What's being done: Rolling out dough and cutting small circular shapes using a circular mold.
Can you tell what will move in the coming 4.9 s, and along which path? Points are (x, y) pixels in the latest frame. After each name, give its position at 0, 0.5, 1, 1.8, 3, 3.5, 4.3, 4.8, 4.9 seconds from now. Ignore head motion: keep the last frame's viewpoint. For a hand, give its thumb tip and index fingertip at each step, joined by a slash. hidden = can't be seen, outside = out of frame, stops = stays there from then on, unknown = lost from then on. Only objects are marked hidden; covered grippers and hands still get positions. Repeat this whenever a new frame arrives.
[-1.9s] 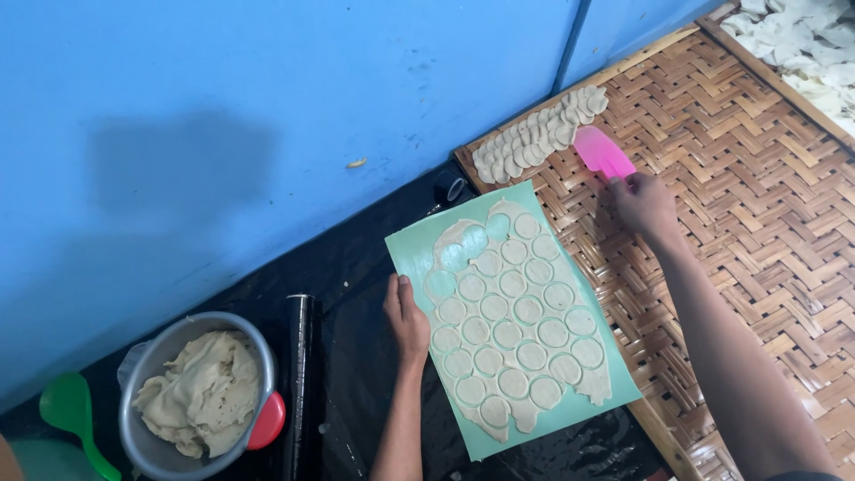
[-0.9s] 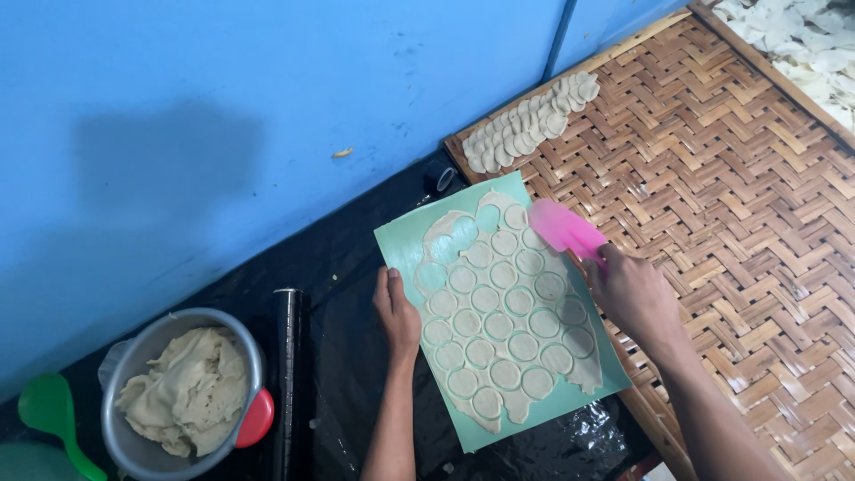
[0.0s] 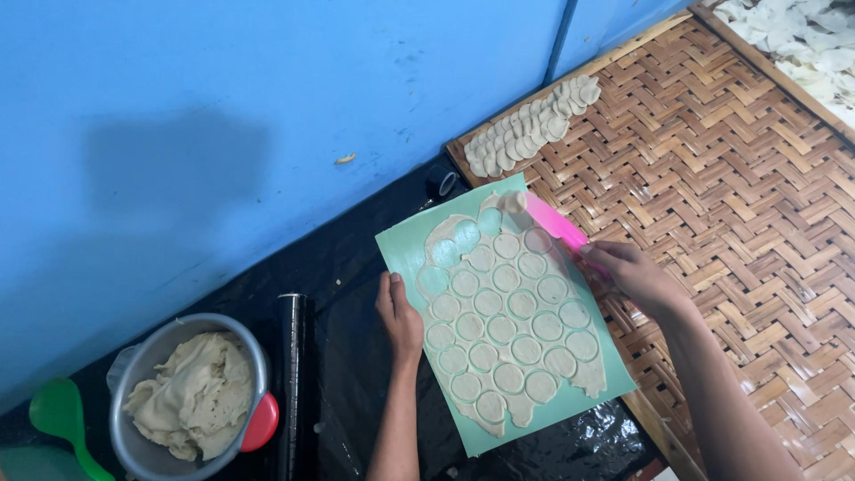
pink spatula: (556, 223) (606, 129) (614, 134) (563, 250) (587, 252) (568, 246) (605, 125) (615, 136) (587, 175)
dough circle: (514, 202) (573, 107) (567, 119) (567, 119) (567, 119) (567, 119) (567, 119) hidden hidden
dough circle: (537, 240) (537, 240) (537, 240) (537, 240) (537, 240) (528, 238) (577, 104) (574, 114) (574, 114)
right hand: (586, 249)/(574, 261) (614, 160)/(620, 169) (626, 160)/(639, 168) (588, 282)/(605, 282) (611, 282)/(623, 273) (602, 278)/(600, 282) (614, 153)/(619, 161) (627, 171)/(640, 167) (609, 211)/(620, 202)

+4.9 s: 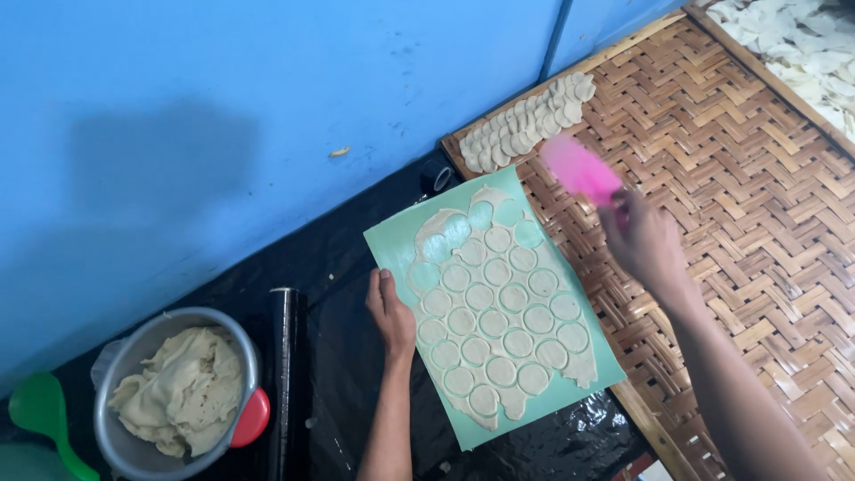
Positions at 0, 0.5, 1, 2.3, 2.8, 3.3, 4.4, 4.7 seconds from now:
pink spatula: (584, 172) (579, 259) (567, 261) (623, 118) (558, 230) (550, 263) (547, 230) (536, 240)
dough circle: (522, 259) (522, 259) (522, 259) (579, 109) stops
right hand: (605, 209)/(616, 199) (604, 293)/(616, 282) (600, 291)/(604, 283) (631, 150)/(645, 144) (589, 262)/(594, 254) (579, 297)/(588, 288) (579, 262)/(581, 253) (572, 268)/(575, 258)

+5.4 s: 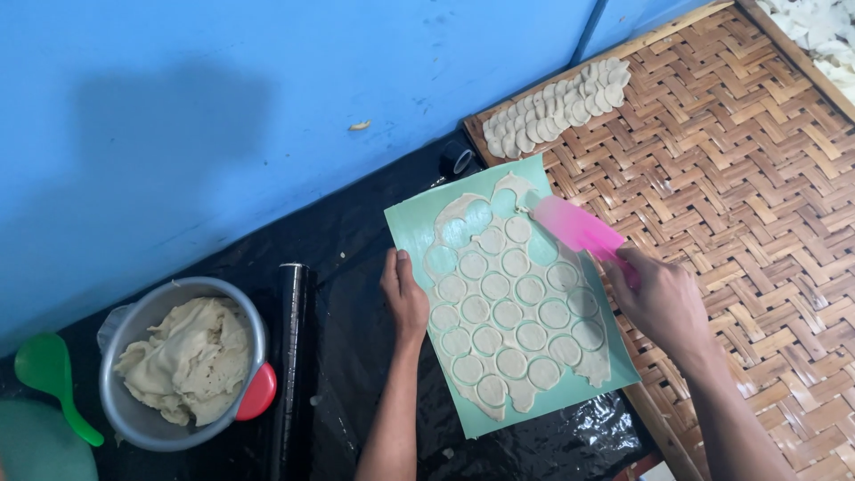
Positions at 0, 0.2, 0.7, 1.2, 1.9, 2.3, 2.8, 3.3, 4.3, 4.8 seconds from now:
pink spatula: (581, 230) (575, 234) (564, 233) (592, 203) (658, 103) (659, 117) (513, 262) (469, 243) (462, 245) (519, 183)
green sheet with cut dough: (510, 295) (510, 295) (510, 296) (510, 299) (513, 294) (512, 295) (435, 292) (430, 291) (436, 293) (436, 296)
dough circle: (517, 228) (517, 228) (517, 228) (552, 191) (621, 84) (621, 84) hidden hidden hidden hidden
dough circle: (492, 240) (492, 240) (492, 240) (492, 240) (492, 240) (492, 240) (492, 240) (492, 240) (414, 239) (479, 165)
left hand: (402, 254)/(419, 260) (401, 254)/(419, 257) (401, 256)/(418, 255) (403, 255)/(419, 259) (403, 251)/(420, 252) (403, 250)/(419, 256) (331, 254)/(344, 262) stops
right hand: (609, 263)/(617, 251) (604, 264)/(615, 256) (591, 256)/(596, 243) (616, 242)/(612, 252) (660, 135)/(671, 139) (670, 157)/(682, 155) (545, 296)/(552, 279) (496, 271)/(509, 261) (489, 268)/(495, 276) (539, 218)/(534, 228)

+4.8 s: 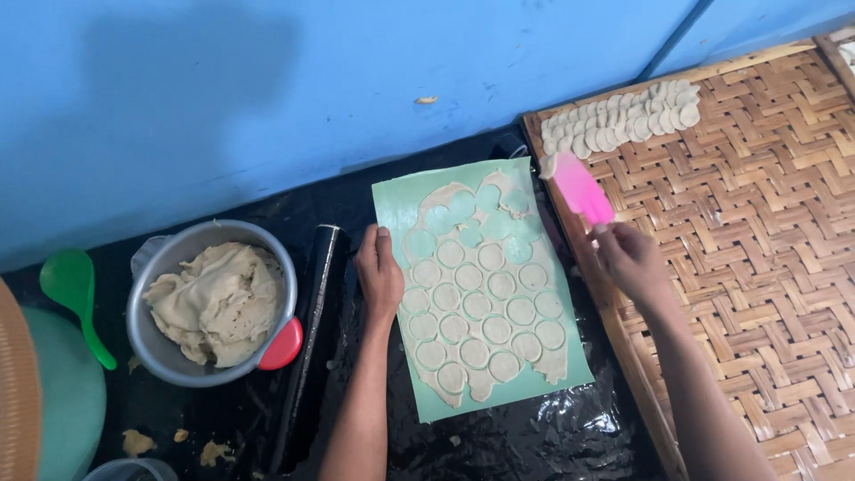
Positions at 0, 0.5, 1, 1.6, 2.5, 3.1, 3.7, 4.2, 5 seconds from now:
pink spatula: (584, 191) (601, 182) (585, 203) (547, 281) (548, 254) (543, 251) (521, 254) (572, 234) (534, 266)
right hand: (598, 230)/(588, 240) (613, 209)/(621, 220) (608, 245)/(618, 238) (578, 313)/(586, 300) (580, 284)/(588, 275) (572, 281)/(580, 272) (558, 282)/(560, 274) (594, 272)/(607, 268) (564, 295)/(572, 294)

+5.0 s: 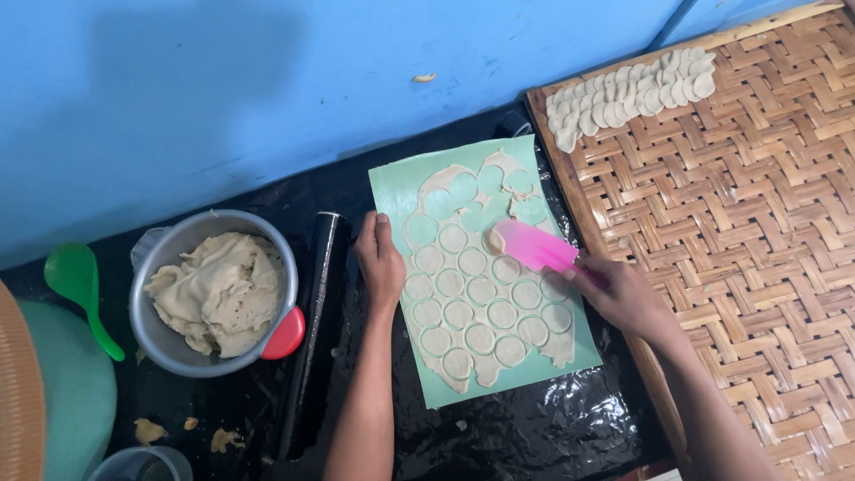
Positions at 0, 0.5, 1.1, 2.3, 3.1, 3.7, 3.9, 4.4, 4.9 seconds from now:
pink spatula: (537, 249) (616, 176) (622, 156) (588, 268) (577, 262) (599, 215) (626, 182) (639, 158) (610, 186)
dough circle: (497, 240) (582, 151) (575, 141) stops
dough circle: (536, 258) (536, 258) (536, 258) (536, 258) (531, 251) (557, 195) (586, 157) (589, 138) (589, 138)
right hand: (568, 276)/(577, 276) (626, 218)/(621, 226) (633, 190)/(645, 189) (618, 307)/(630, 294) (613, 298)/(605, 307) (627, 259)/(611, 265) (639, 224)/(635, 229) (650, 193)/(660, 192) (629, 228)/(637, 224)

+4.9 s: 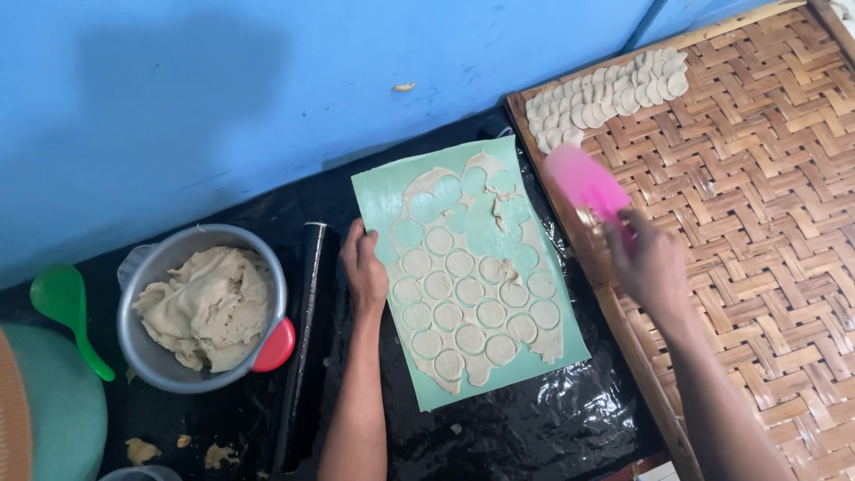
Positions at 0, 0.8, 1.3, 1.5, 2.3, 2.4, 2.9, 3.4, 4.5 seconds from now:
pink spatula: (589, 184) (535, 282) (537, 229) (544, 228) (531, 247) (527, 250) (525, 247) (619, 155) (575, 244)
green sheet with cut dough: (469, 271) (456, 262) (459, 255) (458, 256) (459, 255) (458, 255) (459, 256) (460, 257) (453, 254)
dough circle: (492, 270) (492, 270) (492, 270) (492, 270) (492, 270) (492, 270) (475, 237) (585, 130) (571, 131)
left hand: (370, 230)/(380, 224) (364, 219)/(367, 205) (363, 219)/(367, 207) (362, 220)/(365, 206) (363, 220)/(366, 206) (363, 220)/(366, 206) (362, 220)/(367, 208) (366, 218)/(368, 207) (361, 215)/(354, 193)
right hand: (610, 225)/(618, 220) (583, 311)/(583, 296) (571, 260)/(573, 245) (577, 265)/(582, 247) (568, 273)/(575, 255) (564, 275)/(571, 259) (565, 273)/(556, 278) (634, 194)/(643, 189) (608, 286)/(614, 264)

